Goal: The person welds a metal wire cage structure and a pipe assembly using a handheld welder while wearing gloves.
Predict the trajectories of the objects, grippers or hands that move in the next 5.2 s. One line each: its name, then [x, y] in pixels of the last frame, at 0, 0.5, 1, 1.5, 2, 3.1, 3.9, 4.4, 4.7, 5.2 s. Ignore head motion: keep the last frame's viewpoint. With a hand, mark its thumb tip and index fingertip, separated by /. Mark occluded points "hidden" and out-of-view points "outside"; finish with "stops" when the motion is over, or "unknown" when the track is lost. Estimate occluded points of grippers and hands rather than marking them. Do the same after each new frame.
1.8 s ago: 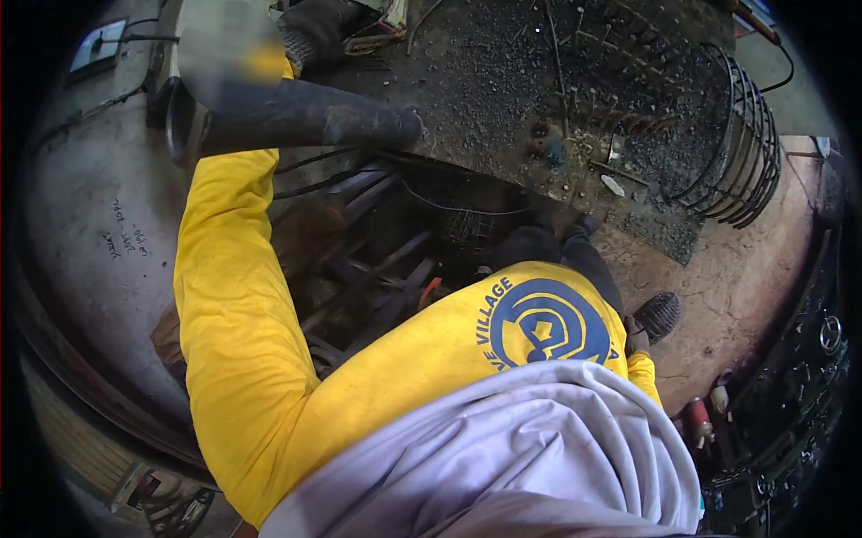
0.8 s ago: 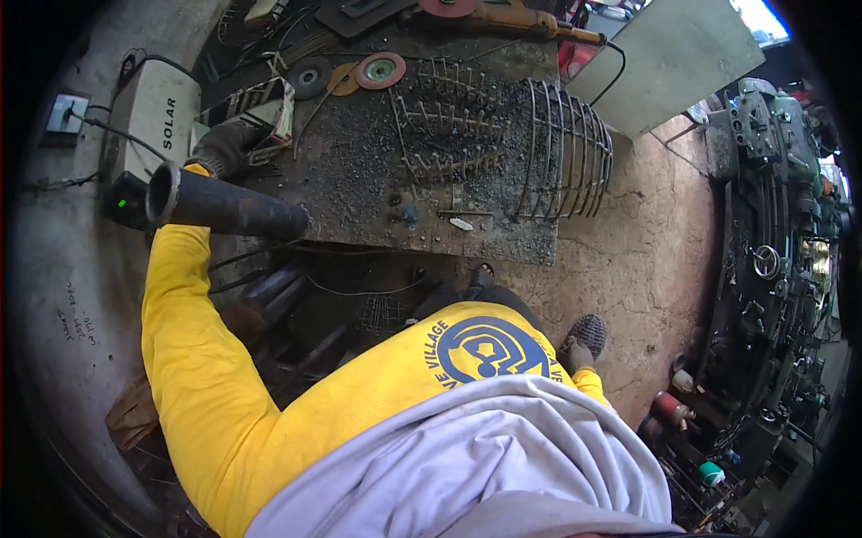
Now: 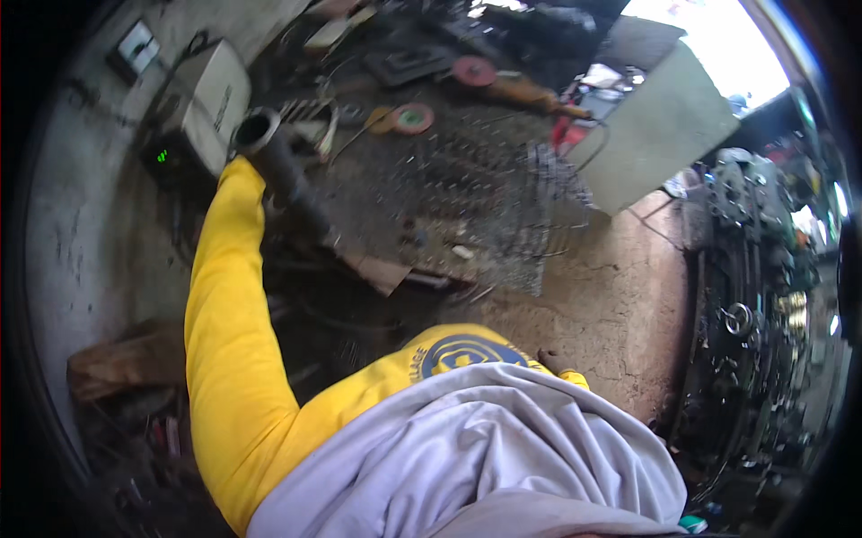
short thin metal rod: hidden hidden [331, 300] [346, 276] [305, 252] hidden hidden hidden hidden hidden
left hand: [265, 141]/[266, 141] [223, 233]/[223, 229] [312, 323]/[305, 314] [338, 295]/[345, 276] [288, 278]/[300, 268] [300, 259]/[298, 265] [302, 259]/[303, 266] [319, 260]/[326, 248] [339, 258]/[332, 246] [316, 254]/[319, 248]
right hand: [538, 351]/[540, 355] [532, 321]/[529, 324] [452, 302]/[437, 297] [355, 263]/[356, 273] [378, 250]/[377, 254] [372, 283]/[367, 254] [376, 275]/[373, 247] [302, 249]/[315, 193] [302, 249]/[314, 193] [318, 283]/[334, 214]

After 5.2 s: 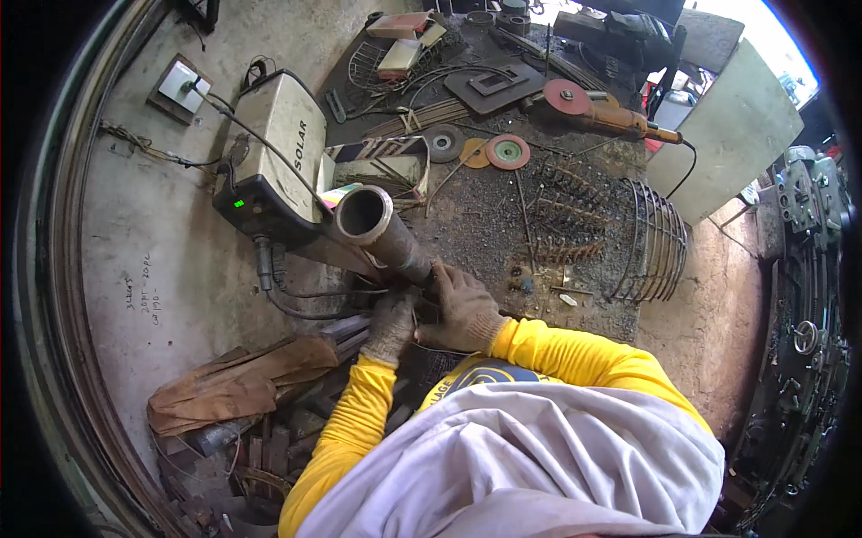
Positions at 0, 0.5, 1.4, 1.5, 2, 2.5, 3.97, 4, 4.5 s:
left hand: [418, 294]/[419, 286] [428, 311]/[435, 296] [400, 283]/[372, 256] [399, 276]/[378, 247] [409, 255]/[394, 242] [424, 299]/[415, 260] [421, 291]/[416, 266] [420, 292]/[416, 268] [424, 280]/[419, 259]
right hand: [424, 330]/[439, 259] [432, 319]/[437, 317] [430, 324]/[439, 248] [430, 331]/[435, 253] [443, 312]/[424, 265] [422, 316]/[443, 256] [436, 277]/[451, 244] [435, 283]/[450, 248] [438, 254]/[444, 221]

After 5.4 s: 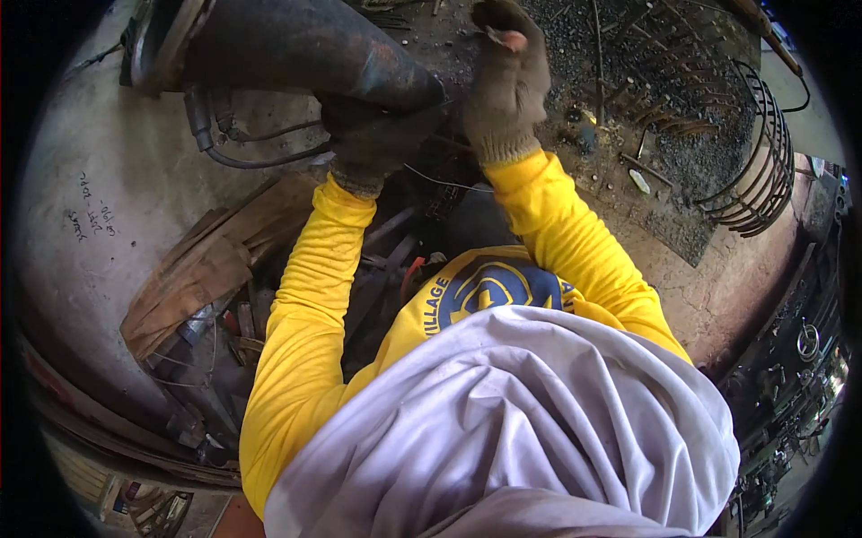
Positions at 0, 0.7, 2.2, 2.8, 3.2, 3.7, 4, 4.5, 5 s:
short thin metal rod: hidden [430, 110] [431, 113] hidden hidden hidden [455, 102] hidden hidden
left hand: [442, 116]/[404, 81] [426, 130]/[401, 105] [424, 132]/[416, 108] [432, 113]/[379, 60] [445, 130]/[418, 72] [445, 124]/[416, 75] [442, 121]/[400, 61] [444, 119]/[435, 88] [436, 138]/[418, 90]
right hand: [500, 24]/outside [480, 20]/[472, 5] [503, 33]/[482, 10] [480, 15]/[449, 4] [449, 12]/[432, 8] [454, 12]/[430, 10] [514, 24]/[490, 4] [482, 7]/outside outside/[417, 5]

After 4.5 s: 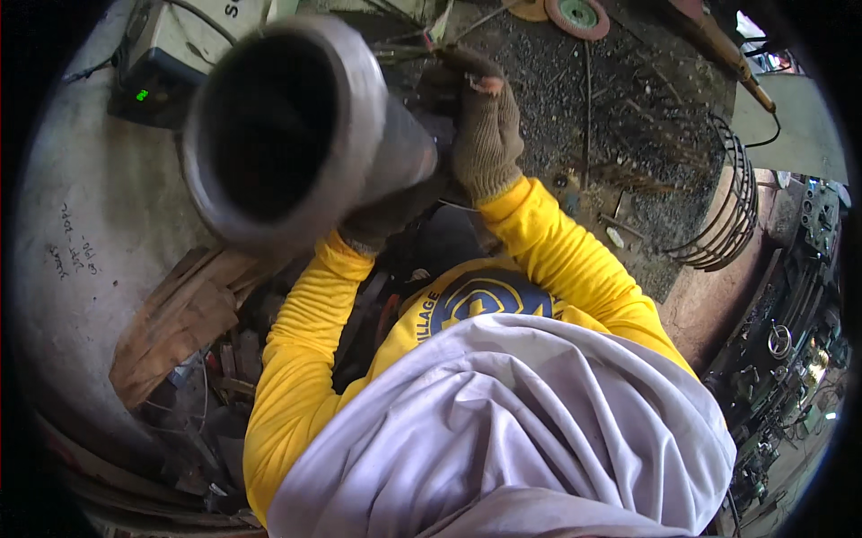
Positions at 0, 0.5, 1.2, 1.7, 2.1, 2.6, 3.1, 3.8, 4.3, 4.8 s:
short thin metal rod: hidden hidden [449, 159] [417, 182] [401, 226] [415, 205] [431, 158] stops
left hand: [436, 178]/[428, 145] [427, 194]/[412, 147] [449, 176]/[401, 119] [407, 186]/[393, 167] [379, 215]/[387, 205] [386, 188]/[393, 178] [405, 158]/[411, 135] [403, 164]/[413, 143] stops
right hand: [493, 82]/[448, 60] [477, 65]/[423, 65] [468, 153]/[460, 149] [445, 160]/[442, 168] [439, 213]/[425, 206] [457, 220]/[446, 205] [456, 166]/[446, 162] [454, 165]/[443, 157] [458, 156]/[443, 158] [456, 155]/[441, 153]

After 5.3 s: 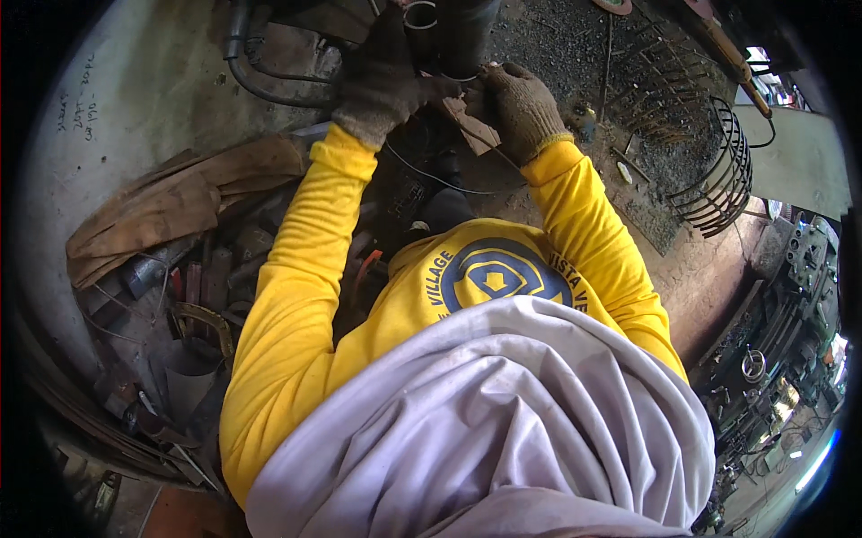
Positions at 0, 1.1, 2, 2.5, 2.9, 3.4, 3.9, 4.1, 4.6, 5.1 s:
short thin metal rod: [461, 78] [429, 77] [446, 87] [454, 92] [452, 132] [449, 160] [452, 108] [454, 99] [457, 83] [459, 78]
left hand: [453, 79]/[405, 5] [456, 88]/[423, 21] [467, 84]/[414, 11] [432, 78]/[430, 72] [422, 106]/[427, 96] [458, 130]/[481, 133] [428, 92]/[434, 87] [432, 87]/[437, 76] [433, 76]/[442, 64] [446, 79]/[433, 63]
right hand: [483, 77]/[473, 74] [530, 8]/outside [490, 52]/[482, 58] [479, 76]/[489, 53] [518, 89]/[483, 81] [486, 117]/[476, 114] [477, 87]/[472, 94] [476, 80]/[472, 86] [479, 67]/[473, 74] [481, 66]/[475, 70]

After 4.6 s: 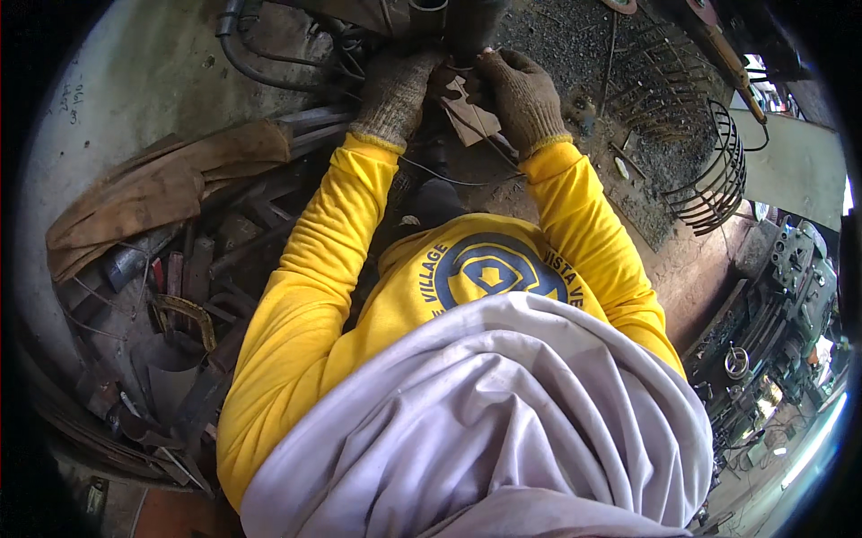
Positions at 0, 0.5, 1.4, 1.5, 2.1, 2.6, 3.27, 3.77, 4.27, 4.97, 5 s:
short thin metal rod: [459, 69] [461, 64] [470, 66] [472, 64] hidden hidden hidden hidden [480, 62] [459, 67] [460, 69]
left hand: [435, 61]/[444, 50] [448, 65]/[434, 48] [478, 74]/outside [470, 72]/outside [469, 70]/outside [466, 81]/[434, 26] [473, 79]/[429, 14] [473, 74]/[428, 14] [467, 65]/[437, 20] [443, 61]/[447, 59] [439, 56]/[447, 57]
right hand: [485, 54]/[477, 61] [486, 54]/[479, 57] [491, 54]/[485, 58] [490, 54]/[483, 59] [548, 17]/outside outside outside outside [545, 10]/[542, 10] [490, 50]/[487, 50] [490, 51]/[486, 50]

